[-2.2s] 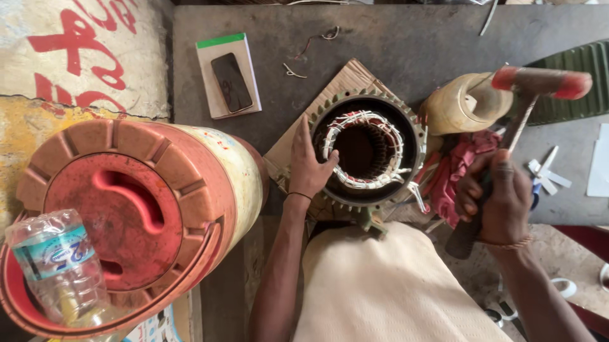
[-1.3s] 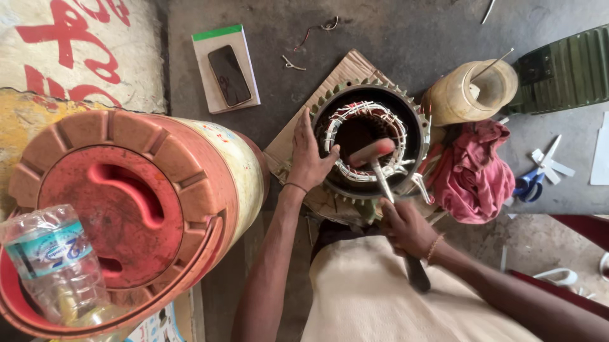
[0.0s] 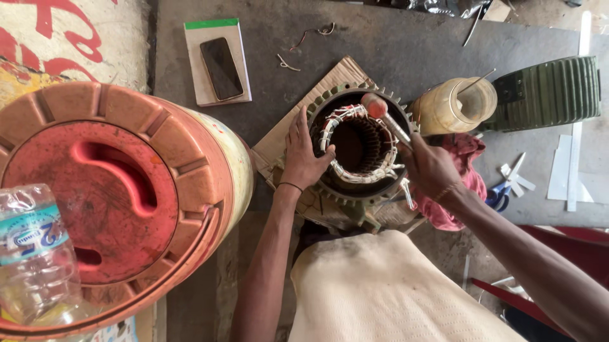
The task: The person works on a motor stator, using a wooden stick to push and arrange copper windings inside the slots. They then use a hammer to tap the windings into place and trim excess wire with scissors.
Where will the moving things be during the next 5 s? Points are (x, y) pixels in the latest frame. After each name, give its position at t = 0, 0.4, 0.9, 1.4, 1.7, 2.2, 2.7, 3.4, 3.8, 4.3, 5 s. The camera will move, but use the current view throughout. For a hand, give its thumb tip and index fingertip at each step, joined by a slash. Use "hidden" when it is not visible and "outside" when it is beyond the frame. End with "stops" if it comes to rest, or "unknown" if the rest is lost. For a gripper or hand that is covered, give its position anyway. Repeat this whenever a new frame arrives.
red-tipped mallet hammer: (401, 135) (391, 191) (401, 134) (464, 150) (466, 146) (412, 172) (456, 161) (426, 140) (393, 182) (358, 298) (403, 145)
left hand: (334, 149)/(302, 105) (325, 150)/(302, 103) (315, 143)/(303, 106) (368, 123)/(375, 101) (362, 118)/(371, 107) (355, 117)/(369, 109) (356, 118)/(369, 109) (340, 107)/(355, 99) (322, 100)/(325, 84) (293, 96)/(301, 90) (297, 132)/(299, 118)
right hand: (400, 148)/(406, 149) (411, 171)/(406, 159) (413, 151)/(425, 144) (434, 177)/(440, 175) (453, 170)/(439, 182) (416, 178)/(412, 199) (437, 183)/(427, 192) (426, 157)/(426, 166) (407, 178)/(413, 173) (378, 269)/(385, 257) (423, 151)/(426, 144)

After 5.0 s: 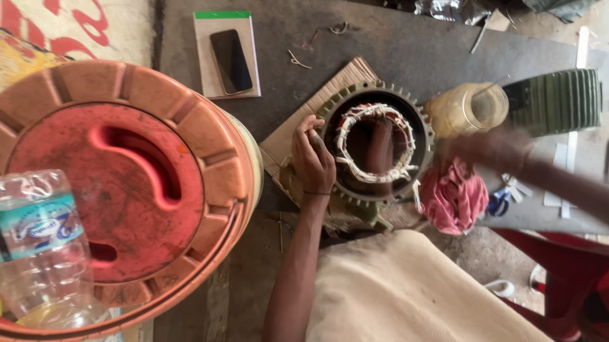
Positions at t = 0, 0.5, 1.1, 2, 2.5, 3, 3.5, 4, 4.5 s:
red-tipped mallet hammer: (417, 147) (464, 126) (412, 148) (397, 180) (404, 199) (399, 191) (411, 156) (425, 156) (384, 185)
left hand: (312, 129)/(314, 115) (359, 126)/(354, 111) (374, 116)/(380, 103) (348, 108)/(366, 100) (347, 107)/(364, 99) (330, 102)/(345, 87) (291, 162)/(297, 143) (301, 191)/(302, 177) (323, 194)/(309, 163)
right hand: (437, 154)/(440, 147) (468, 148)/(465, 145) (427, 163)/(432, 165) (422, 179)/(426, 179) (435, 182)/(430, 179) (427, 184)/(428, 184) (424, 174)/(428, 169) (440, 172)/(444, 182) (427, 186)/(416, 201)

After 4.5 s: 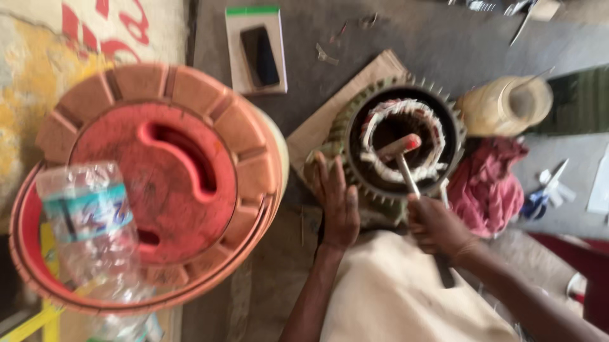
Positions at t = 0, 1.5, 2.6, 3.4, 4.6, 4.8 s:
red-tipped mallet hammer: (410, 182) (548, 118) (455, 179) (443, 177) (465, 123) (481, 123)
left hand: (348, 189)/(334, 158) (380, 149)/(340, 120) (378, 155)/(345, 106) (363, 128)/(349, 102) (420, 174)/(403, 166) (421, 174)/(404, 165)
right hand: (456, 184)/(444, 199) (555, 168)/(539, 181) (507, 170)/(490, 180) (470, 211)/(459, 219) (486, 141)/(498, 123) (509, 136)/(523, 124)

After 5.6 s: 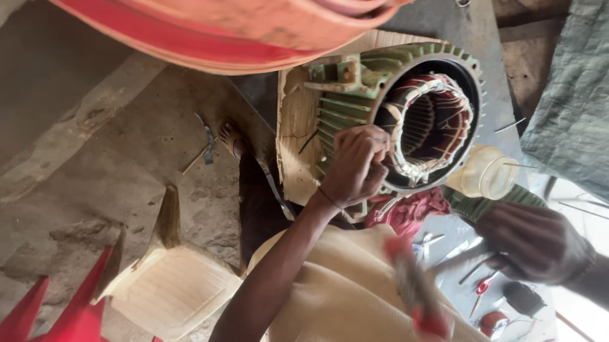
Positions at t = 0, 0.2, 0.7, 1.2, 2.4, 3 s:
red-tipped mallet hammer: (459, 263) (482, 131) (552, 36) (469, 204) (468, 148) (490, 168)
left hand: (373, 160)/(381, 152) (373, 158)/(377, 155) (363, 157)/(365, 156) (369, 160)/(365, 158) (363, 154)/(368, 153) (387, 163)/(389, 152)
right hand: (485, 236)/(491, 232) (503, 151)/(516, 146) (532, 111)/(536, 108) (486, 209)/(501, 195) (496, 167)/(523, 192) (506, 197)/(497, 218)

